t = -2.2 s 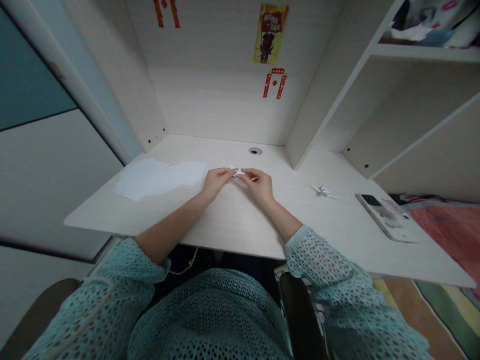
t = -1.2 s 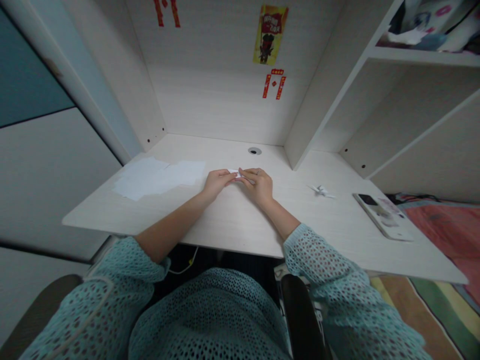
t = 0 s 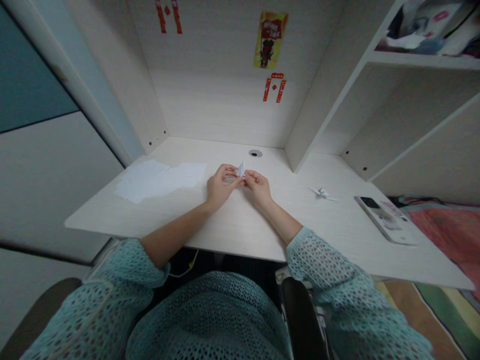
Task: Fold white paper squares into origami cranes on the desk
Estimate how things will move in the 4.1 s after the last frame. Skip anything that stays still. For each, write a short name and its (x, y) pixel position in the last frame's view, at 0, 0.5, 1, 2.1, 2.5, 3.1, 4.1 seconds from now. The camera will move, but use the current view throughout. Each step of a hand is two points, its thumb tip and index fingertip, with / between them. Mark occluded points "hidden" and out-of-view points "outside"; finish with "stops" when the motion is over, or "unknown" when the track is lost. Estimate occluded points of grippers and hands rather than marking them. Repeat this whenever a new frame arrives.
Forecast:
left hand: (244, 178)/(236, 169) (240, 176)/(242, 174) (240, 177)/(238, 174) (242, 180)/(237, 185) (245, 182)/(240, 188) (245, 182)/(240, 187) (245, 177)/(240, 184)

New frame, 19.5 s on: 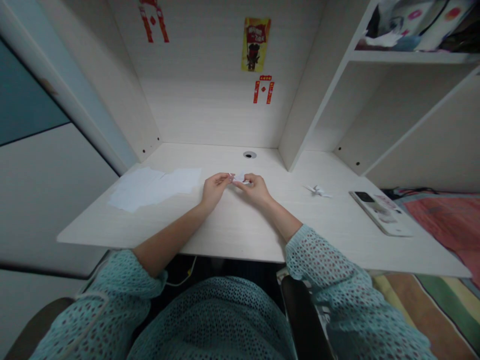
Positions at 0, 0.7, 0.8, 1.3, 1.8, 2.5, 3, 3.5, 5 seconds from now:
left hand: (234, 178)/(233, 178) (231, 178)/(231, 177) (233, 179)/(232, 177) (239, 183)/(233, 180) (235, 179)/(236, 181) (235, 178)/(235, 188) (233, 176)/(232, 183) stops
right hand: (235, 182)/(237, 183) (242, 175)/(239, 178) (242, 175)/(240, 179) (241, 176)/(242, 179) stops

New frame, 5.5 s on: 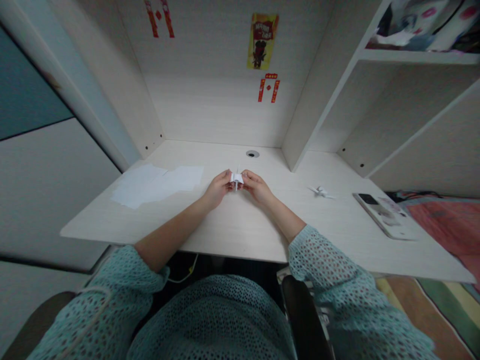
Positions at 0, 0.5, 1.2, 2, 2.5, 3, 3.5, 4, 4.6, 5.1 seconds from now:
left hand: (233, 171)/(234, 180) (232, 170)/(237, 185) (242, 187)/(240, 181) (242, 184)/(242, 178) (243, 184)/(243, 180) (241, 182)/(242, 176) (232, 180)/(234, 170) stops
right hand: (242, 177)/(242, 183) (247, 173)/(247, 178) (244, 175)/(242, 180) (245, 178)/(239, 175) (250, 182)/(244, 185) (246, 184)/(244, 193) (237, 178)/(235, 189) (234, 182)/(237, 190) (232, 185)/(234, 190) (249, 169)/(249, 173)

